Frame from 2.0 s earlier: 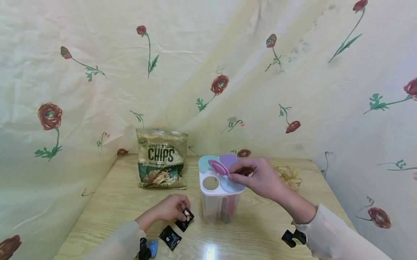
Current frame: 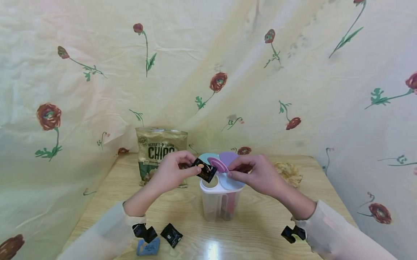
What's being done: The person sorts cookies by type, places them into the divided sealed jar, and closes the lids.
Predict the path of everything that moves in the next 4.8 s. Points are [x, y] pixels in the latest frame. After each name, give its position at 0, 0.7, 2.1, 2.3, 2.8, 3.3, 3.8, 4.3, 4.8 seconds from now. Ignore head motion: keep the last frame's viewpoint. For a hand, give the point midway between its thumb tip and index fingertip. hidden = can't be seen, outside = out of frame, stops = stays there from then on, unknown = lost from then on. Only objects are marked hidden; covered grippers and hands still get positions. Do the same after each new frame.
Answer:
black cookie packet: [205, 170] [210, 180] hidden hidden hidden hidden hidden hidden hidden
black cookie packet: [171, 235] [171, 235] [171, 235] [171, 235] [171, 235] [171, 235] [170, 235] [171, 231] [171, 220]
left hand: [206, 168] [218, 178] [206, 174] [196, 179] [181, 213] [178, 224] [176, 227] [177, 227] [177, 215]

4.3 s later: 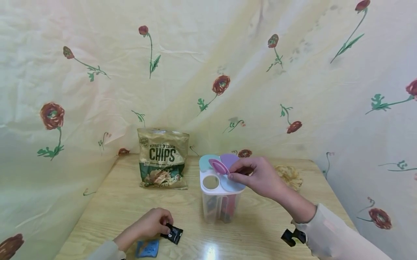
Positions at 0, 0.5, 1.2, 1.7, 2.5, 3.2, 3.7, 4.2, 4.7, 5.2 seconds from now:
black cookie packet: [172, 233] [173, 222] [182, 184] [201, 173] [210, 176] [210, 179] [213, 184] hidden hidden hidden
left hand: [177, 229] [178, 217] [185, 179] [202, 166] [215, 170] [218, 175] [223, 182] [213, 177] [179, 202] [161, 232]

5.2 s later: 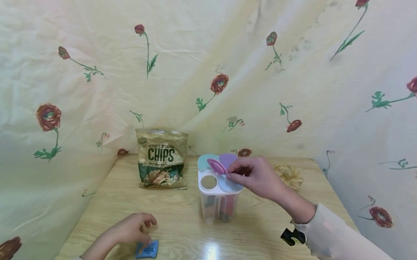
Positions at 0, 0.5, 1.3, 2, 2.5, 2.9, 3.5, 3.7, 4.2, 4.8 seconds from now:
blue cookie packet: [147, 249] [147, 250] [148, 247] [152, 243] [161, 210] [181, 182] [202, 169] [206, 173] [210, 178] [211, 184]
left hand: [161, 232] [160, 242] [159, 241] [161, 234] [170, 203] [184, 178] [205, 167] [209, 170] [212, 178] [220, 181]

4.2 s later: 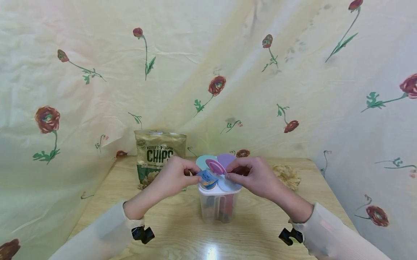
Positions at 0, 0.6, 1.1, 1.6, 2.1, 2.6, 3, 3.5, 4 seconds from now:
pink flip lid of the jar: [216, 167] [215, 167] [216, 167] [215, 169] [209, 170] [208, 177] [207, 181] [207, 182] hidden
left hand: [210, 178] [218, 181] [216, 177] [219, 164] [218, 167] [213, 177] [212, 185] [212, 186] unknown

